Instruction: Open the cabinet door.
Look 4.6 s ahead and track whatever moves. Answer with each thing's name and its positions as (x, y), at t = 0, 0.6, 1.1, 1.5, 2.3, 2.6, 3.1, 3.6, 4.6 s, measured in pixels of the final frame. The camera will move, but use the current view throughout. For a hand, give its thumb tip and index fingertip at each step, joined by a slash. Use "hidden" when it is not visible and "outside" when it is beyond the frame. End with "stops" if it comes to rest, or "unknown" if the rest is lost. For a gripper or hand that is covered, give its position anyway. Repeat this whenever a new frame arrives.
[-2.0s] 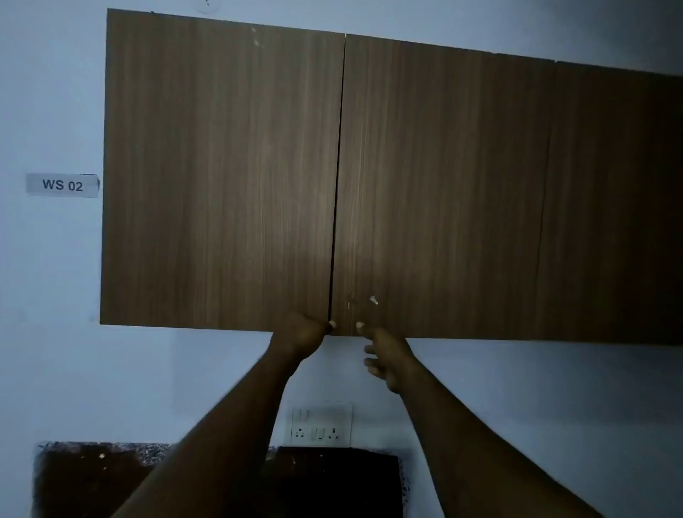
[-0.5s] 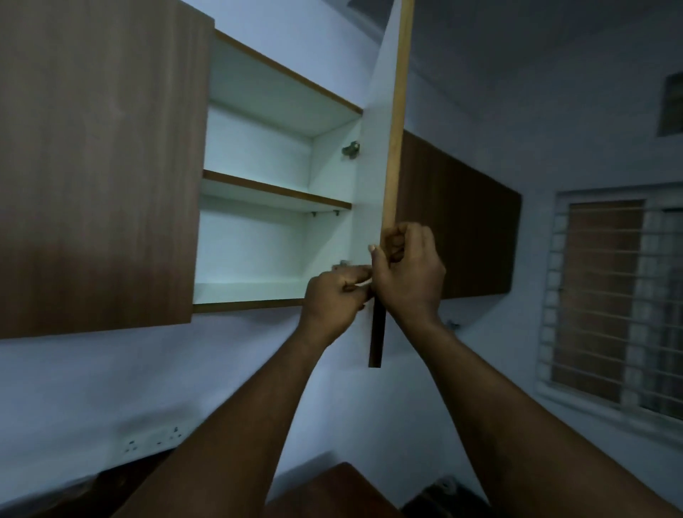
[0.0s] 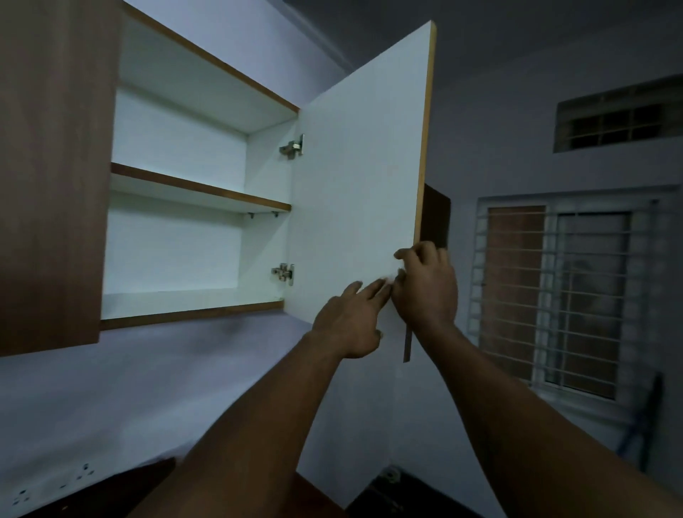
wooden cabinet door with white inside: (361, 182) (374, 203) (378, 204) (388, 222) stops
wooden cabinet door with white inside: (53, 171) (53, 171) (53, 171) (53, 171) (53, 171) (96, 211) outside hidden hidden
left hand: (380, 332)/(390, 279) (401, 337)/(407, 292) (371, 332)/(377, 294) (250, 312)/(251, 316) (126, 317)/(114, 295) (118, 323)/(109, 304) outside unknown
right hand: (403, 276)/(403, 257) (427, 300)/(429, 284) (391, 295)/(394, 291) (291, 299)/(294, 303) (118, 349)/(128, 325) (95, 347)/(83, 355) outside unknown

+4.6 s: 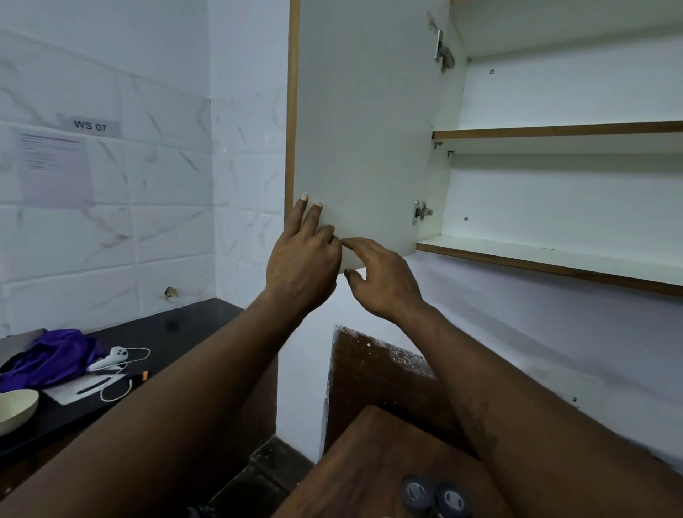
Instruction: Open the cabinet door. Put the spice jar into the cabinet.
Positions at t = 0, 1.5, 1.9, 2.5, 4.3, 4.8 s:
left hand: (328, 261)/(322, 247) outside outside outside outside outside
right hand: (346, 269)/(344, 238) outside outside outside outside outside

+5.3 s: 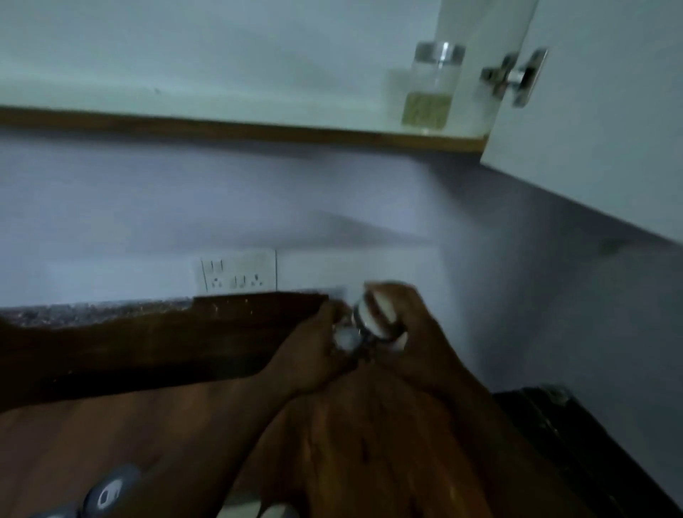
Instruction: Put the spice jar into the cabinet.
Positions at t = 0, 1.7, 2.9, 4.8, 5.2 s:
steel-lidded jar of black spice: (365, 324) (390, 81) stops
steel-lidded jar of brown whole spice: (280, 512) (280, 512) (297, 414) hidden hidden
left hand: (363, 359)/(350, 316) (343, 192)/(349, 179) (274, 397)/(261, 363) (232, 383)/(233, 355) outside/(214, 483)
right hand: (368, 345)/(374, 292) (357, 201)/(352, 192) (310, 408)/(301, 370) (235, 370)/(231, 367) outside/(234, 470)

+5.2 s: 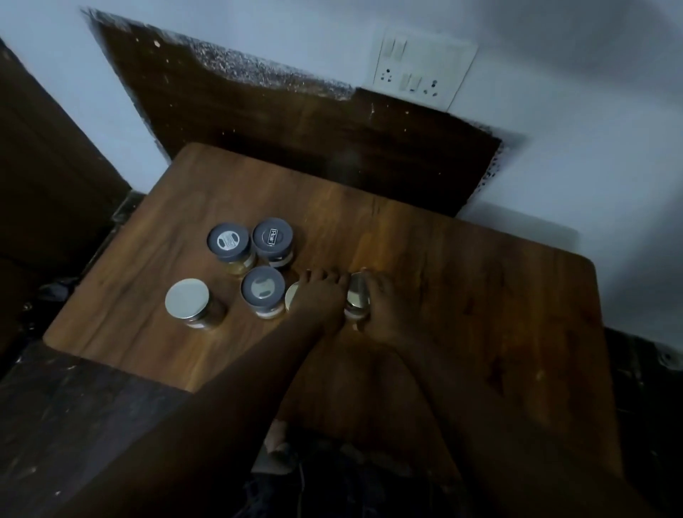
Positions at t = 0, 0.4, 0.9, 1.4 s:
steel-lidded jar of cinnamon sticks: (357, 297) (431, 186) hidden outside

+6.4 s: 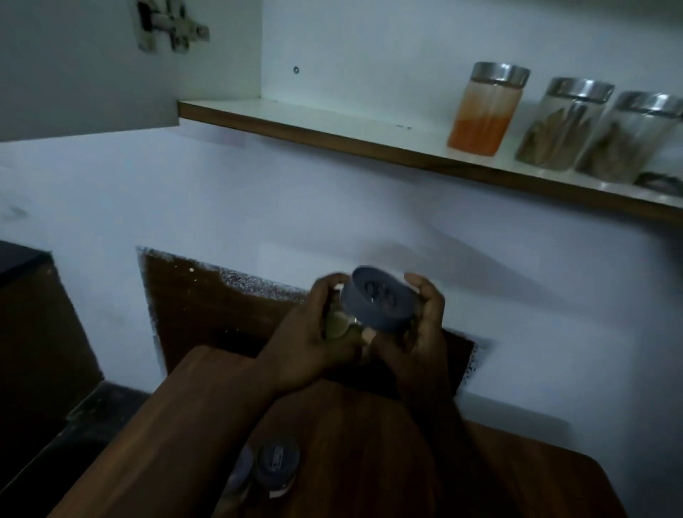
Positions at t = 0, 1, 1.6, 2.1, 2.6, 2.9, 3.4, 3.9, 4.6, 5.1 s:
grey-lidded spice jar: (369, 310) (408, 99) hidden hidden hidden (424, 107) stops
steel-lidded jar of dark cloves: hidden hidden outside outside (219, 391) (304, 204) (363, 73) (358, 103) stops
left hand: (362, 349)/(350, 280) (414, 124)/(387, 109) (279, 376)/(280, 356) outside/(182, 511) (227, 416)/(229, 351) (325, 227)/(290, 195) (370, 69)/(338, 58) (355, 96)/(335, 75) (238, 488)/(235, 432) unknown
right hand: (366, 323)/(406, 270) (442, 97)/(475, 63) (285, 362)/(281, 337) outside (216, 429)/(254, 365) (285, 245)/(338, 183) (356, 100)/(383, 80) (372, 96)/(374, 87) (243, 467)/(245, 436) (257, 465)/(262, 433)

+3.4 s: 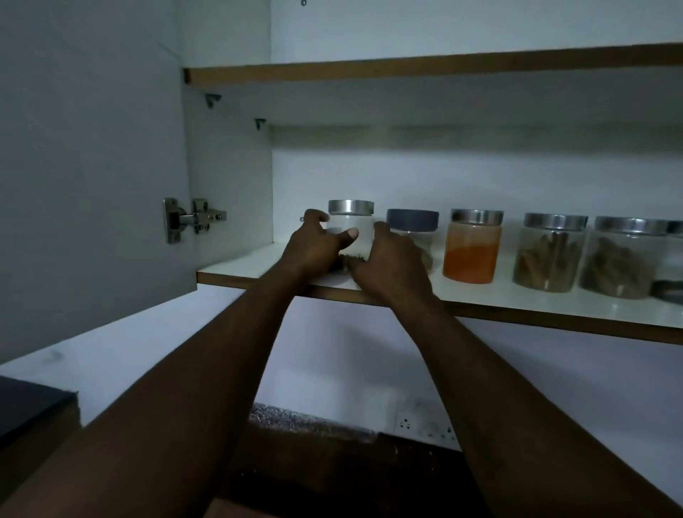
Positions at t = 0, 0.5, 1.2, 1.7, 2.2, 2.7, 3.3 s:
steel-lidded jar of dark cloves: (350, 233) (337, 228) stops
grey-lidded spice jar: outside outside outside outside (253, 452) (286, 227) (305, 234)
left hand: (356, 230)/(329, 221) (343, 257)/(325, 240) outside unknown
right hand: (347, 256)/(368, 235) (357, 259)/(358, 250) outside outside unknown

